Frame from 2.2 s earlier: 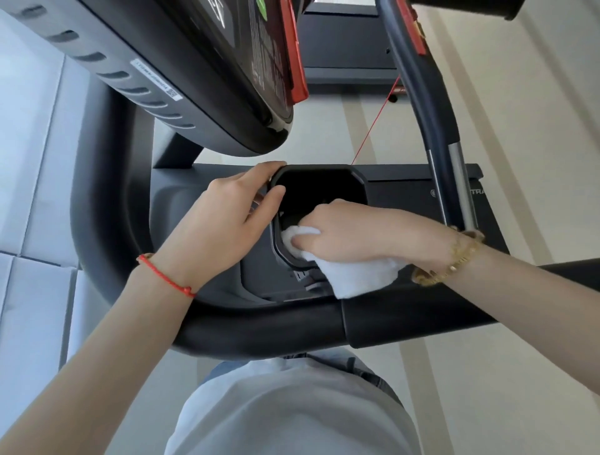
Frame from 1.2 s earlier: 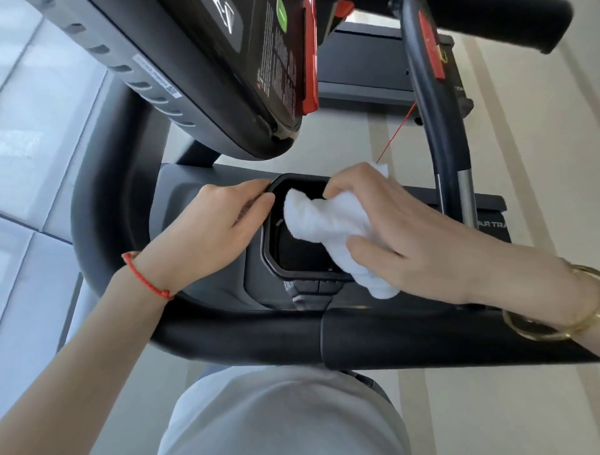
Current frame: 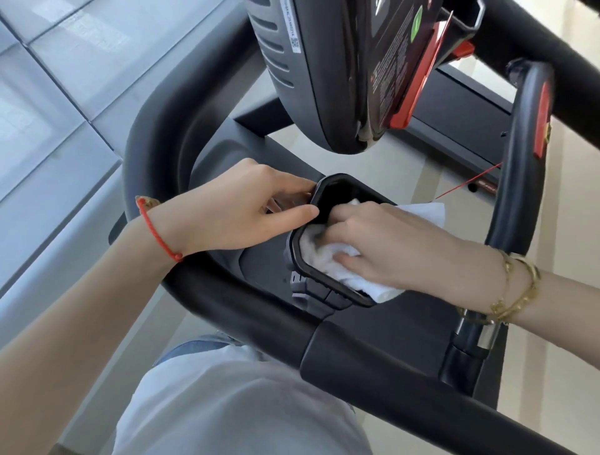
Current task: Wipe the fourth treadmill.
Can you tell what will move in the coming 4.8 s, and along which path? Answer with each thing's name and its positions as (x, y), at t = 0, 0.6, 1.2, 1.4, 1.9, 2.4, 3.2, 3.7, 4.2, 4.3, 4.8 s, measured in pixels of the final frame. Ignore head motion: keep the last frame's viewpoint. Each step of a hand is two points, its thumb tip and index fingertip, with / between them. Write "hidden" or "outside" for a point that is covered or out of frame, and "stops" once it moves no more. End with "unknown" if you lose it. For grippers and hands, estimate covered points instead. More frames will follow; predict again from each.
white towel: (361, 255) (360, 256) (358, 250) (357, 251) (373, 262) (364, 221) (374, 235) (339, 299) (329, 281) (315, 273) (316, 278)
left hand: (320, 206)/(331, 196) (318, 211)/(326, 195) (321, 213)/(336, 196) (322, 211)/(335, 193) (316, 209)/(330, 193) (321, 213)/(297, 214) (305, 231)/(317, 199) (283, 241)/(311, 216) (271, 236)/(299, 225) (267, 237)/(288, 235) (267, 241)/(264, 255)
right hand: (346, 250)/(345, 256) (337, 265)/(341, 251) (327, 255)/(314, 240) (331, 261)/(334, 250) (355, 253)/(338, 260) (349, 224)/(364, 162) (371, 230)/(395, 204) (338, 307)/(339, 250) (323, 297)/(320, 253) (300, 287)/(306, 252) (301, 279)/(325, 288)

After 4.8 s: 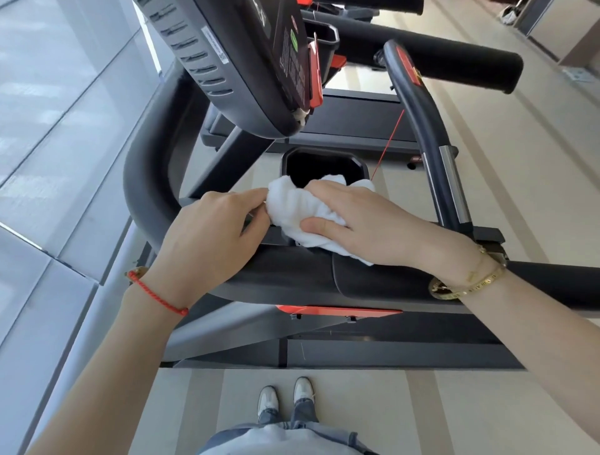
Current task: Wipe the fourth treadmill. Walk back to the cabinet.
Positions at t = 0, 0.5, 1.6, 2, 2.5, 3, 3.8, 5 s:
white towel: (311, 214) (331, 209) (391, 268) (478, 276) outside outside outside outside
left hand: (261, 203)/(264, 220) (261, 200)/(281, 183) (343, 229)/(353, 212) (410, 262)/(417, 241) (553, 301)/(547, 282) outside outside outside
right hand: (300, 219)/(322, 220) (332, 216)/(336, 208) (387, 261)/(374, 225) (492, 273)/(482, 255) outside outside outside outside

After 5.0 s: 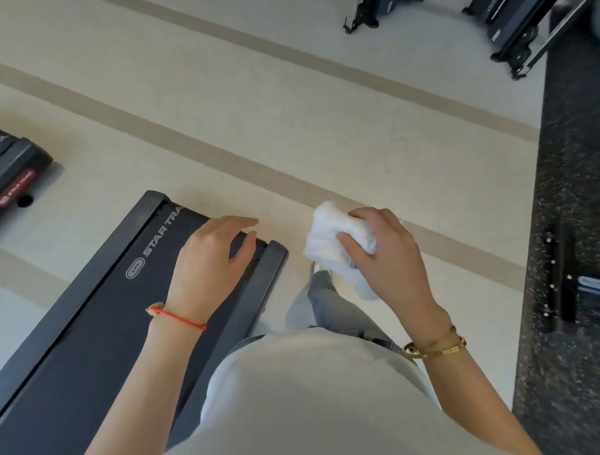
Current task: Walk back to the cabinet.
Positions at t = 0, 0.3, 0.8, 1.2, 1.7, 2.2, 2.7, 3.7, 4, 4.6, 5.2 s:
white towel: (341, 244) (373, 132) (334, 39) outside outside outside outside outside outside outside outside
left hand: (249, 234)/(253, 222) (287, 126)/(288, 121) (270, 24)/(270, 30) outside outside outside outside outside outside outside outside
right hand: (346, 233)/(350, 219) (375, 120)/(378, 112) (333, 26)/(336, 24) outside outside outside outside outside outside outside outside

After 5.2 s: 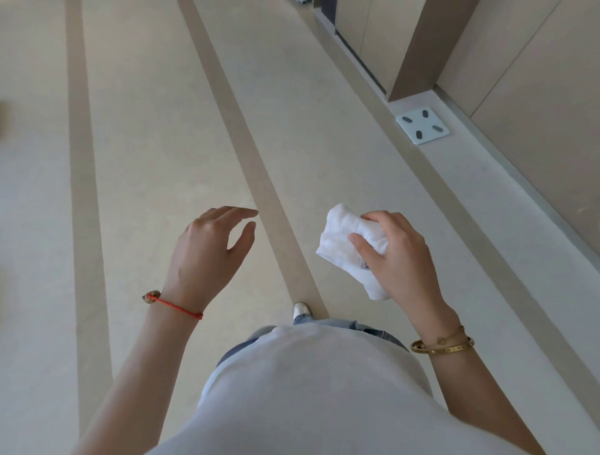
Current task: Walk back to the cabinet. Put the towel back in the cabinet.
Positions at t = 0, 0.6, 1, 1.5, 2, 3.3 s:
white towel: (352, 247) (309, 67) outside outside outside outside
left hand: (248, 224)/(253, 216) (248, 43)/(251, 45) outside outside outside outside
right hand: (355, 236)/(363, 225) (312, 56)/(318, 56) outside outside outside outside

